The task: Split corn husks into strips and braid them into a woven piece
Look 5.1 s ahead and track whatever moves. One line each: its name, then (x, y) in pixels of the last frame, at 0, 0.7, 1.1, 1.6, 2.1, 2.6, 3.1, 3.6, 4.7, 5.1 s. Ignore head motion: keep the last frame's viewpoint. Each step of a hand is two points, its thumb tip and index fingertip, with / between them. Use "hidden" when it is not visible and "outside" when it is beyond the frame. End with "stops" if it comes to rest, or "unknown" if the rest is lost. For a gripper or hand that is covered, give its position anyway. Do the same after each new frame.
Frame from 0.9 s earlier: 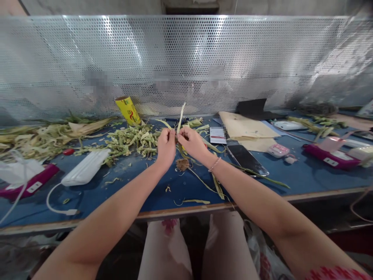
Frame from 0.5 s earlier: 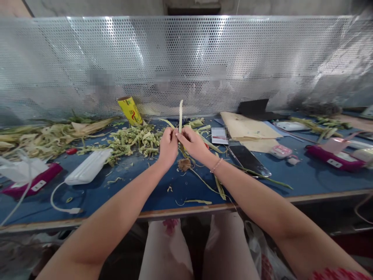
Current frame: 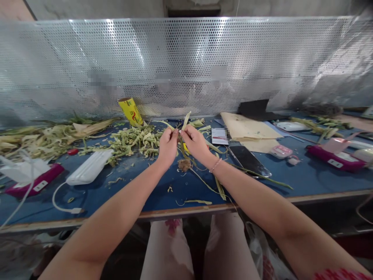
left hand: (178, 129)/(173, 139) (178, 128)/(173, 138) (173, 126)/(168, 138) (175, 126)/(172, 137) (174, 125)/(172, 136) (178, 131)/(178, 136) (178, 132)/(177, 136) (177, 132)/(176, 135) (177, 132)/(176, 132) (182, 136)/(184, 132)
right hand: (181, 131)/(186, 138) (182, 128)/(187, 134) (180, 128)/(184, 134) (182, 127)/(184, 132) (178, 129)/(179, 133) (186, 125)/(188, 130) (183, 133)/(185, 132) (183, 132)/(186, 136) (180, 133)/(180, 136) (186, 127)/(194, 133)

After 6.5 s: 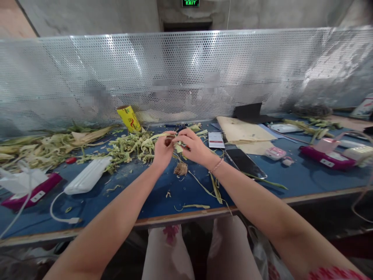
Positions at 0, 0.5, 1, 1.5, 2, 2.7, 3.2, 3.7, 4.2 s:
left hand: (177, 140)/(176, 136) (178, 146)/(177, 144) (182, 150)/(181, 147) (179, 144)/(180, 145) (180, 139)/(175, 146) (176, 135)/(174, 144) (174, 134)/(172, 144) (172, 135)/(173, 140) (172, 140)/(169, 137)
right hand: (179, 145)/(172, 143) (180, 149)/(172, 146) (176, 157)/(172, 156) (184, 133)/(182, 130) (186, 143)/(177, 133) (179, 137)/(176, 134) (180, 139)/(178, 137) (181, 139)/(179, 133) (194, 128)/(187, 126)

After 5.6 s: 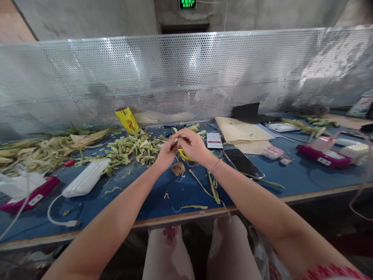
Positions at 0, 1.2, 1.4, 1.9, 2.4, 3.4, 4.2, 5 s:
left hand: (179, 148)/(180, 147) (178, 145)/(176, 148) (179, 143)/(176, 150) (173, 140)/(172, 148) (177, 141)/(173, 149) (175, 140)/(173, 152) (179, 141)/(174, 150) (177, 146)/(174, 143)
right hand: (180, 140)/(174, 139) (177, 136)/(183, 145) (175, 135)/(183, 144) (178, 139)/(178, 139) (184, 132)/(184, 134) (178, 137)/(181, 144) (178, 137)/(174, 137) (178, 136)/(185, 141)

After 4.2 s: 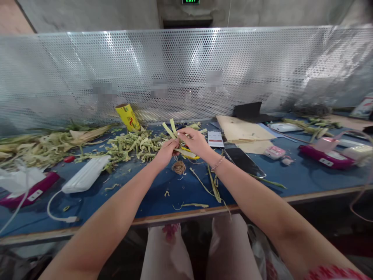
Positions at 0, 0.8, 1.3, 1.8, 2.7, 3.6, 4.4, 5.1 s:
left hand: (181, 139)/(175, 148) (178, 144)/(175, 141) (175, 138)/(171, 137) (173, 138)/(174, 137) (170, 136)/(168, 139) (155, 131)/(155, 135) (155, 133)/(156, 136) (171, 138)/(173, 143)
right hand: (179, 134)/(175, 135) (180, 134)/(187, 139) (182, 130)/(187, 136) (180, 132)/(184, 138) (180, 133)/(179, 133) (183, 139)/(176, 131) (183, 139)/(178, 129) (186, 137)/(181, 126)

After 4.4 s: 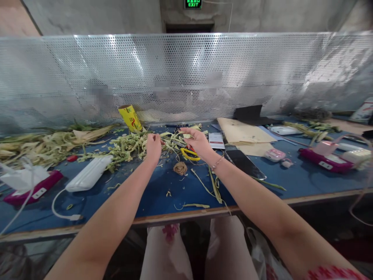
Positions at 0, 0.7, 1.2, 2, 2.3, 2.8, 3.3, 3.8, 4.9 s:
left hand: (157, 134)/(158, 137) (173, 139)/(175, 144) (178, 140)/(179, 138) (162, 132)/(164, 138) (157, 130)/(160, 136) (155, 129)/(158, 136) (167, 130)/(165, 138) (174, 135)/(170, 139) (173, 139)/(172, 138)
right hand: (185, 140)/(180, 130) (188, 139)/(183, 128) (188, 138)/(184, 125) (179, 147)/(171, 132) (178, 147)/(171, 132) (178, 149)/(170, 136) (182, 138)/(178, 134) (176, 148)/(173, 142) (177, 147)/(173, 137)

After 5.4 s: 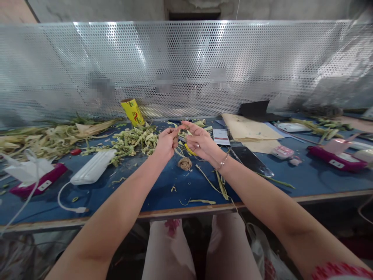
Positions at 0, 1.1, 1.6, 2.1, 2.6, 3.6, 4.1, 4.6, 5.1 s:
left hand: (179, 130)/(176, 132) (179, 132)/(176, 126) (178, 127)/(178, 131) (183, 130)/(179, 135) (179, 130)/(171, 137) (190, 140)/(187, 139) (182, 131)/(179, 135) (188, 142)/(186, 144) (186, 137)/(184, 146)
right hand: (186, 138)/(182, 123) (195, 136)/(190, 124) (193, 136)/(188, 122) (188, 137)/(185, 124) (184, 136)/(189, 127) (188, 130)/(187, 131) (192, 130)/(190, 132) (184, 135)/(185, 133) (190, 131)/(190, 132)

